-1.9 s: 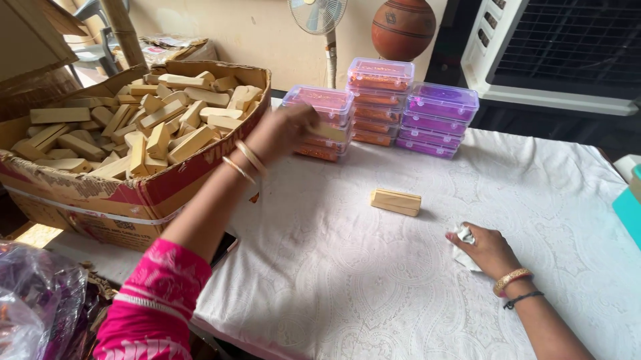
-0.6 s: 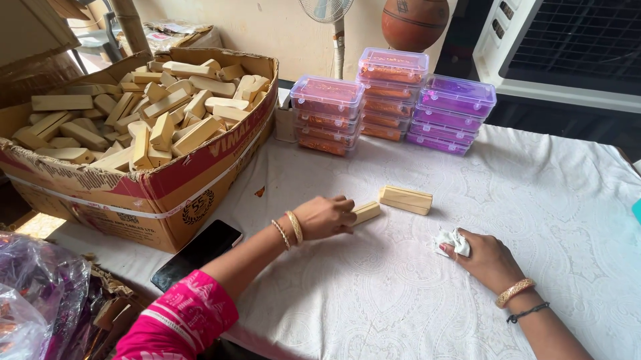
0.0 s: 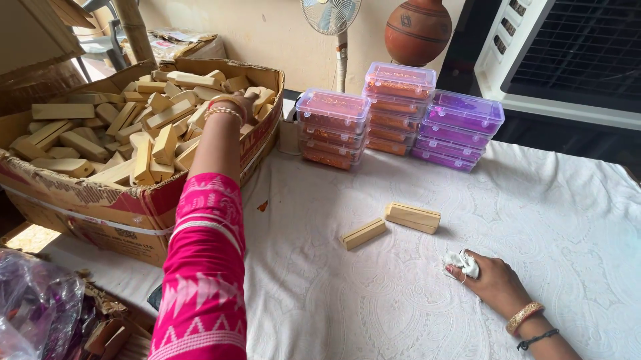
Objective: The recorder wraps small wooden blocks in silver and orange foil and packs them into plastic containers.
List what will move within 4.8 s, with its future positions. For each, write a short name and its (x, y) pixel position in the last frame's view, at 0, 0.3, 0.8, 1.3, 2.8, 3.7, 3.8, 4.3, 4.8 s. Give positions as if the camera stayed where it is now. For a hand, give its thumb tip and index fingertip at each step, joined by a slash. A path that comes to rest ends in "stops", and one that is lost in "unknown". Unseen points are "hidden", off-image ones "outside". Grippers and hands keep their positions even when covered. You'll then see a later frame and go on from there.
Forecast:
straight wooden block: (364, 234) (364, 234) (364, 234) (364, 234) (364, 234) (373, 236) (374, 237) (400, 226) (425, 254)
curved wooden block: hidden hidden hidden (326, 131) (428, 257) (415, 258) (416, 257) (416, 257) (424, 266)
white cloth: (462, 264) (463, 263) (458, 264) (468, 258) (487, 257) (453, 264) (453, 264) (479, 260) (465, 268)
left hand: (255, 119)/(251, 95) (251, 120)/(236, 112) (224, 91)/(211, 89) (323, 98)/(328, 96) (415, 266)/(413, 247) (371, 243)/(370, 228) (371, 244)/(372, 229) (396, 234)/(397, 220) (416, 265)/(427, 243)
right hand: (450, 271)/(466, 259) (448, 271)/(465, 262) (446, 273)/(461, 260) (453, 257)/(461, 265) (472, 245)/(486, 272) (430, 278)/(446, 258) (431, 279)/(448, 257) (462, 268)/(480, 265) (445, 278)/(457, 270)

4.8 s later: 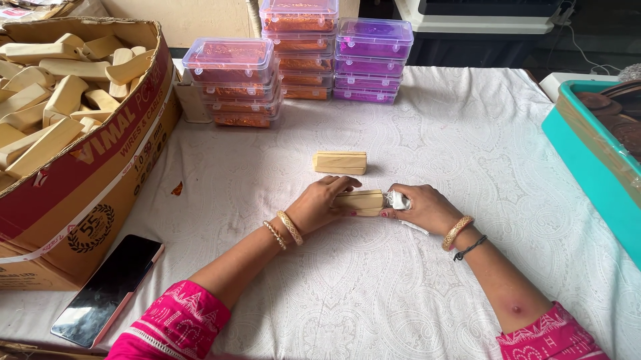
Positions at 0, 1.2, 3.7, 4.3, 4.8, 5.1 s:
straight wooden block: (358, 199) (279, 154) (264, 160) stops
curved wooden block: (360, 210) (284, 163) (263, 172) stops
white cloth: (399, 202) (423, 179) hidden (428, 182) stops
silver and orange foil sheet: hidden hidden outside (348, 228) (361, 229) (353, 226)
left hand: (352, 211)/(358, 187) (283, 169)/(274, 139) unknown
right hand: (381, 217)/(392, 206) (402, 183)/(423, 158) (393, 175)/(397, 157) (362, 209)/(361, 182) (388, 198)/(387, 175) (390, 188)/(395, 182)

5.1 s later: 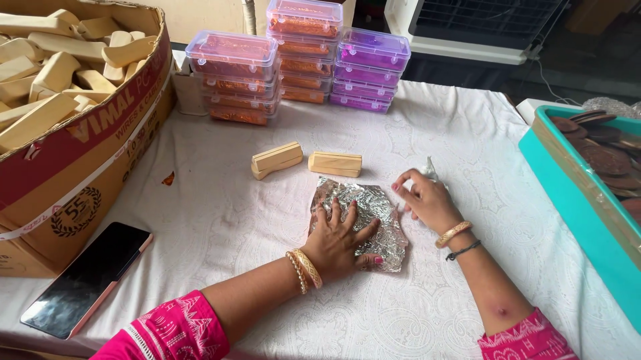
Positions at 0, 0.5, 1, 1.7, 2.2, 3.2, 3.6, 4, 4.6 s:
stacked pair of wooden blocks: (335, 164) (335, 164) (333, 165) (351, 190) (343, 200) (340, 211) (333, 206) stops
silver and orange foil sheet: (361, 222) (343, 227) (335, 229) (340, 228) (338, 232) (334, 229) (325, 225) stops
left hand: (383, 263)/(382, 220) (372, 260)/(374, 235) (367, 249)/(365, 210) (310, 171)/(315, 171) (336, 214)/(334, 191) (318, 185)/(316, 177) (315, 182)/(313, 178) (313, 185)/(312, 179) (320, 215)/(331, 187)
right hand: (395, 190)/(398, 185) (372, 207)/(367, 187) (339, 179)/(339, 156) (354, 205)/(358, 188) (348, 217)/(345, 186) (350, 233)/(347, 201) (340, 229)/(347, 198) (339, 225)/(345, 197) (345, 201)/(347, 193)

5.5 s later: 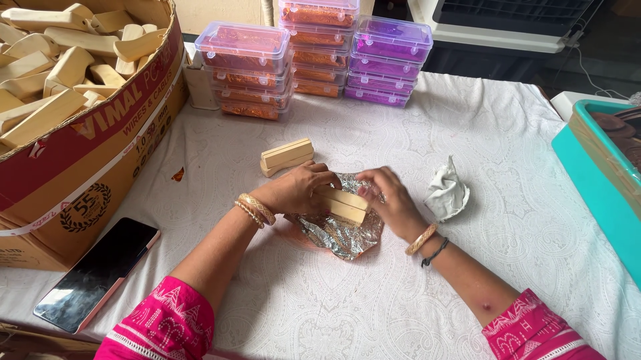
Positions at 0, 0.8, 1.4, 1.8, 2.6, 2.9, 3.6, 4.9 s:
left hand: (325, 214)/(339, 188) (320, 216)/(335, 187) (327, 204)/(336, 185) (324, 190)/(333, 176) (326, 195)/(329, 185) (318, 204)/(326, 187) (331, 198)/(333, 177) (330, 203)/(325, 189)
right hand: (356, 199)/(358, 181) (354, 201)/(352, 177) (353, 210)/(348, 185) (353, 212)/(354, 202) (352, 217)/(354, 208) (353, 217)/(355, 208) (353, 217)/(355, 207) (349, 211)/(346, 193)

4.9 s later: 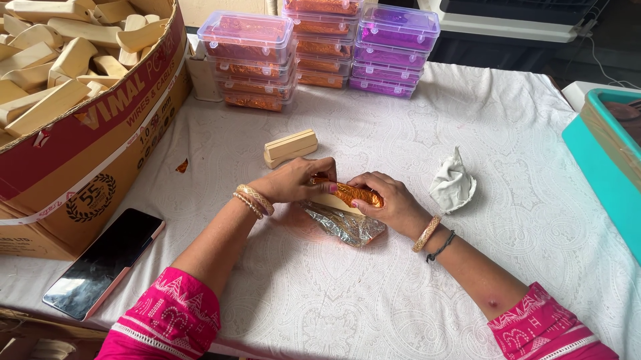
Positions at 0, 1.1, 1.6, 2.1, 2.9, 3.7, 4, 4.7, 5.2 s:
left hand: (333, 196)/(328, 182) (329, 224)/(336, 188) (323, 243)/(331, 208) (331, 239)/(340, 234) (328, 219)/(329, 210) (323, 209)/(321, 201) (319, 214)/(328, 188) (323, 219)/(333, 195) (330, 218)/(330, 197)
right hand: (352, 204)/(349, 186) (349, 220)/(331, 202) (345, 225)/(332, 207) (343, 228)/(342, 212) (341, 242)/(347, 223) (345, 215)/(350, 209) (342, 224)/(338, 196) (346, 227)/(342, 200) (352, 224)/(344, 200)

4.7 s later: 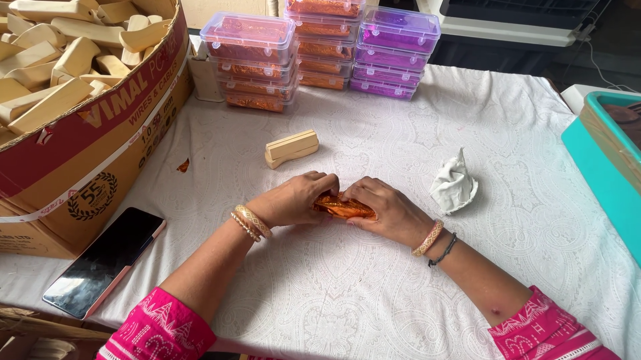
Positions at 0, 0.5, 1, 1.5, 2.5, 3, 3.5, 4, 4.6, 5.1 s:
silver and orange foil sheet: (343, 208) (345, 207) (351, 200) (353, 199) (350, 198) (349, 202) (348, 203) (348, 203) (345, 200) (341, 199)
left hand: (324, 220)/(335, 196) (331, 219)/(332, 198) (332, 215)/(332, 193) (331, 213)/(332, 191) (339, 216)/(345, 186) (339, 202)/(338, 189) (336, 197)/(330, 192) (339, 195)/(332, 188) (329, 184)/(330, 178) (312, 176)/(317, 173)
right hand: (348, 228)/(343, 201) (354, 225)/(346, 201) (378, 217)/(376, 195) (372, 213)/(380, 183) (368, 199)/(372, 193) (365, 195)/(368, 189) (367, 195)/(369, 189) (364, 194)/(367, 187) (361, 189)/(353, 187) (360, 192)/(353, 191)

